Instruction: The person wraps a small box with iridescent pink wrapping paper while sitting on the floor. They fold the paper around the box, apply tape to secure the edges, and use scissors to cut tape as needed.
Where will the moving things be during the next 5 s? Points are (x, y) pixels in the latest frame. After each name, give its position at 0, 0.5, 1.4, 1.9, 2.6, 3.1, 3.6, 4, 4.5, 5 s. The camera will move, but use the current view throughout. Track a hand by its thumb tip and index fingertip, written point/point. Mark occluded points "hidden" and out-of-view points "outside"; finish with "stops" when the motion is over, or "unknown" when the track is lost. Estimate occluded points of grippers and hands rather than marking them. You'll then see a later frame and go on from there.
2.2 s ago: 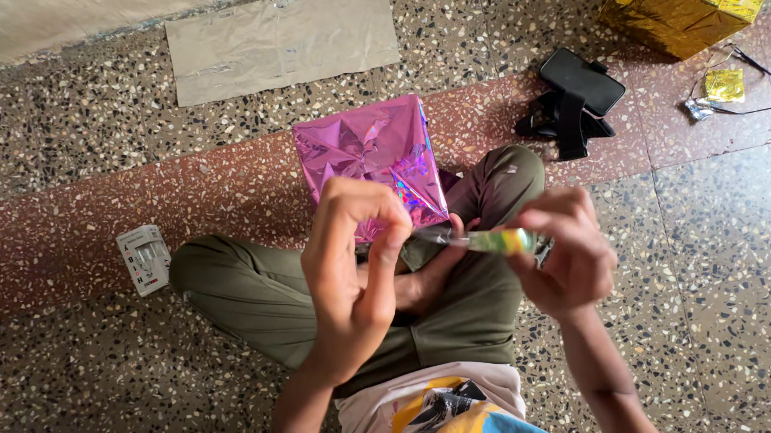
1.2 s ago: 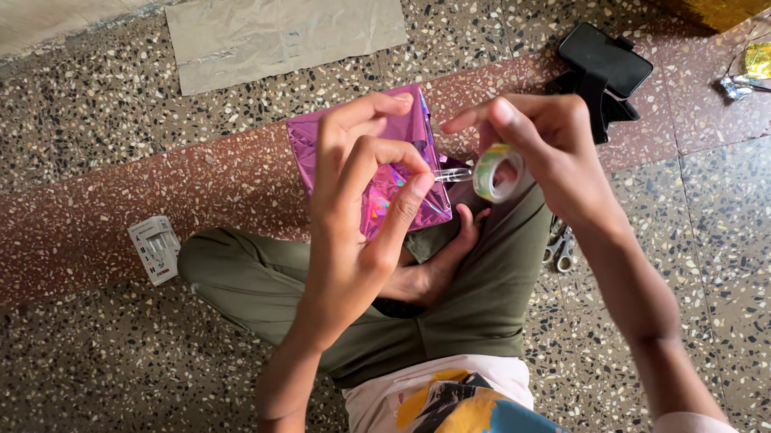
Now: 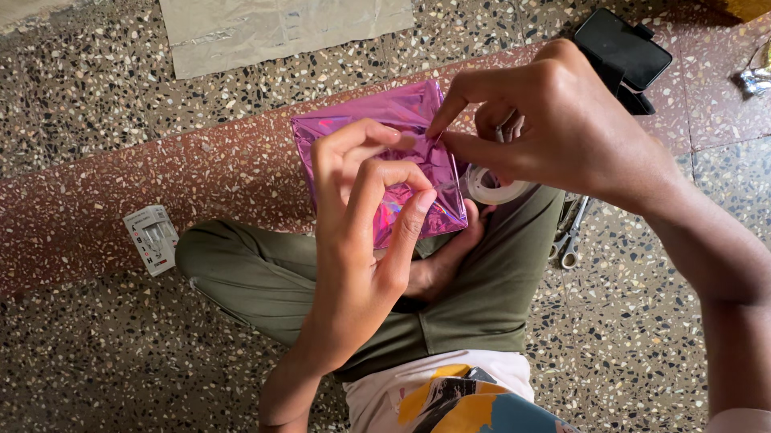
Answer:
clear tape roll with green and yellow label: (498, 178) (518, 195) (489, 185) (490, 188) (497, 196) (466, 196) (452, 184) stops
small scissors with gray handles: (570, 237) (570, 237) (570, 237) (570, 237) (570, 237) (570, 237) (570, 237) (570, 237) (584, 225) (595, 229)
left hand: (431, 193)/(418, 192) (429, 194)/(420, 193) (421, 146)/(403, 143) (418, 138)/(404, 141) (437, 143)/(394, 113) (427, 162)/(410, 161) (512, 269)/(493, 232) (510, 262)/(466, 213) (519, 256)/(464, 207) (498, 254)/(455, 227)
right hand: (455, 137)/(440, 121) (460, 176)/(431, 142) (482, 186)/(479, 134) (484, 193)/(482, 144) (488, 201)/(487, 157) (487, 218)/(490, 167) (617, 213)/(618, 207) (560, 252)/(586, 254) (574, 267)/(588, 260) (589, 277)/(595, 270)

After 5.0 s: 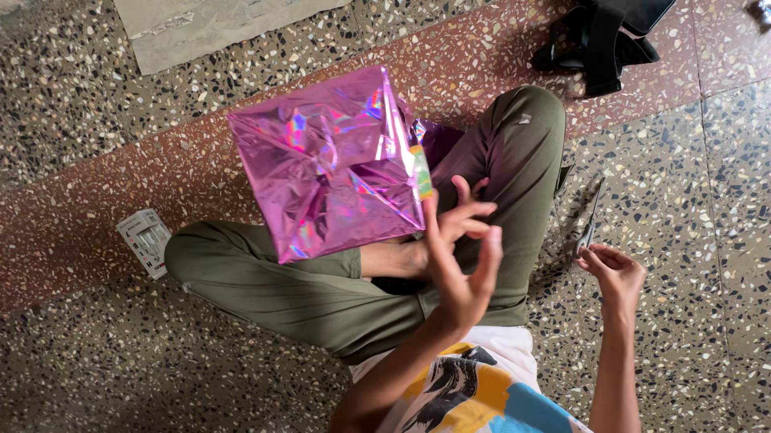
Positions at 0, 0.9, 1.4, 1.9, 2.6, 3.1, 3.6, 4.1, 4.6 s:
box wrapped in iridescent pink paper: (329, 164) (334, 139) (362, 135) (348, 135) stops
clear tape roll with green and yellow label: (420, 172) (396, 210) (371, 230) (363, 231) (320, 272) (328, 268) (326, 270) (335, 276) (320, 287)
small scissors with gray handles: (592, 225) (478, 226) (209, 348) (295, 324) (366, 307) (406, 280) (438, 263) (433, 242) (464, 228)
left hand: (490, 240)/(444, 214) (377, 229)/(261, 195) (349, 229)/(277, 177) (390, 225)/(349, 220) (366, 257)/(329, 262) (378, 259)/(338, 266) (372, 264)/(332, 267) (375, 269)/(337, 270) (320, 285)/(299, 275)
right hand: (589, 251)/(595, 243) (570, 241)/(536, 198) (522, 316)/(507, 253) (526, 299)/(509, 249) (517, 296)/(499, 264) (521, 294)/(501, 264) (534, 279)/(505, 255) (504, 246)/(490, 238) (504, 242)/(484, 204)

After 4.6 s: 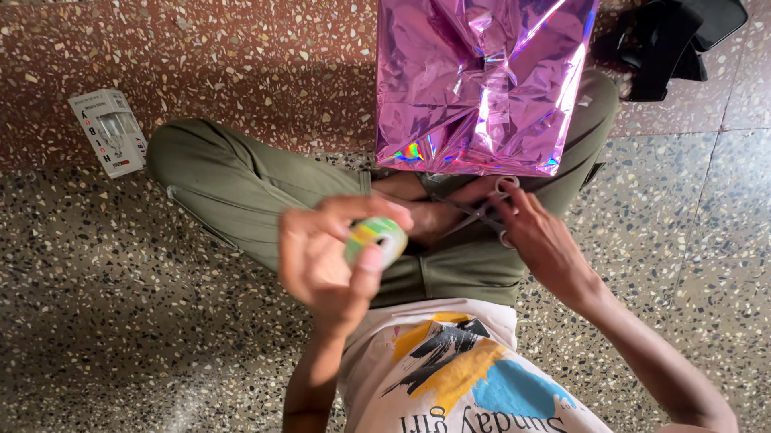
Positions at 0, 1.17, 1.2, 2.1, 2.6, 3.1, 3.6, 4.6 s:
box wrapped in iridescent pink paper: (484, 72) (507, 75) (508, 75) (491, 85) (496, 85) (507, 47) (506, 31) (452, 116)
clear tape roll with green and yellow label: (375, 243) (368, 155) (258, 143) (258, 143) (258, 143) (258, 143) (267, 131) (388, 270)
left hand: (376, 241)/(343, 225) (394, 173)/(383, 164) (393, 172)/(382, 164) (414, 167)/(325, 87) (444, 228)/(341, 45) (224, 86)/(208, 75) (272, 134)/(262, 121) (383, 278)/(362, 225)
right hand: (504, 236)/(494, 195) (467, 170)/(507, 149) (467, 170)/(506, 151) (546, 216)/(595, 155) (526, 216)/(686, 54) (583, 118)/(623, 62) (570, 134)/(594, 100) (399, 324)/(428, 229)

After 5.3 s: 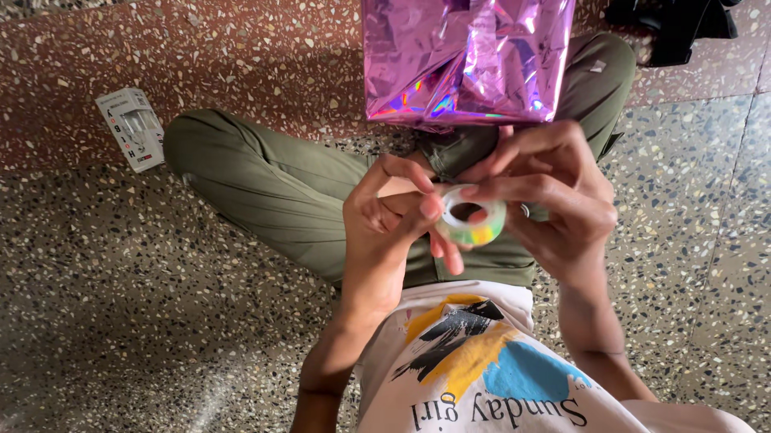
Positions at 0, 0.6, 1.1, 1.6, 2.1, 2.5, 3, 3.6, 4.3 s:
clear tape roll with green and yellow label: (470, 216) (508, 229) (504, 234) (502, 226) (512, 224) (508, 223) (497, 221) (500, 222) (517, 223)
left hand: (434, 203)/(428, 192) (517, 257)/(488, 223) (519, 258)/(499, 226) (513, 253)/(496, 224) (495, 253)/(501, 224) (479, 246)/(495, 235) (486, 252)/(481, 236) (479, 254)/(492, 234) (500, 254)/(510, 226)
right hand: (485, 203)/(480, 179) (489, 223)/(486, 218) (487, 237)/(475, 230) (483, 223)/(480, 216) (534, 197)/(520, 185) (541, 209)/(514, 181) (532, 208)/(504, 179) (538, 215)/(509, 181) (511, 214)/(494, 210)

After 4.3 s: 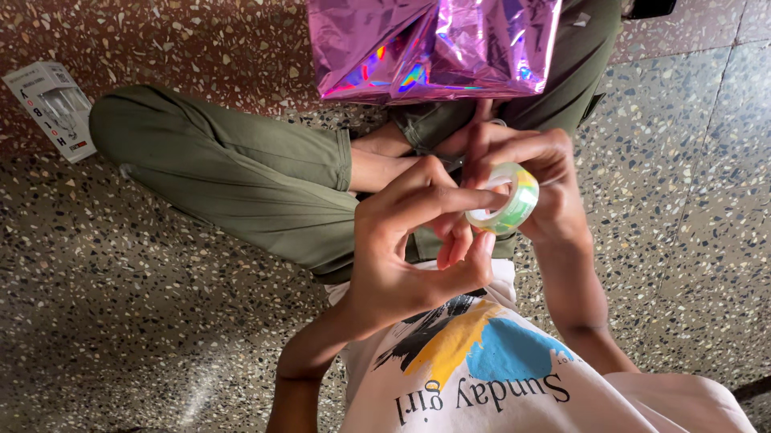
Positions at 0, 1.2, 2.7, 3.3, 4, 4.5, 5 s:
clear tape roll with green and yellow label: (502, 197) (493, 198) (504, 253) (461, 211) (452, 216) stops
left hand: (485, 235)/(496, 204) (484, 235)/(490, 212) (512, 296)/(505, 260) (456, 248)/(455, 227) (428, 243)/(439, 238) (434, 247)/(431, 236) (435, 251)/(437, 239)
right hand: (495, 188)/(477, 184) (498, 182)/(479, 163) (494, 243)/(469, 243) (489, 184)/(458, 162) (486, 195)/(452, 174) (478, 188)/(454, 170) (484, 192)/(454, 170)

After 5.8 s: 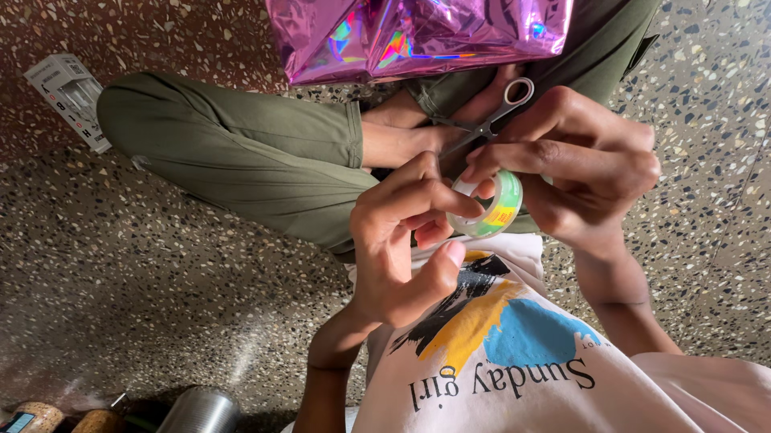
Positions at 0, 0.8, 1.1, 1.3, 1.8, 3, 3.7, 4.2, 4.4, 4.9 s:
clear tape roll with green and yellow label: (485, 201) (475, 197) (467, 197) (488, 187) (516, 203) (470, 171) (462, 170) (465, 182) (460, 183) (474, 132)
left hand: (452, 252)/(465, 230) (452, 242)/(455, 224) (451, 216)/(458, 216) (465, 232)/(481, 203) (498, 230)/(499, 201) (477, 210)/(487, 188) (454, 199)/(469, 182) (453, 202)/(445, 199) (456, 198)/(428, 190) (469, 187)/(464, 174)
right hand: (519, 170)/(489, 143) (514, 165)/(481, 143) (503, 158)/(475, 143) (503, 159)/(481, 133) (533, 200)/(494, 174) (504, 192)/(521, 174) (490, 188)/(498, 166) (536, 181)/(521, 181) (565, 168)/(517, 175) (499, 160)/(502, 154)

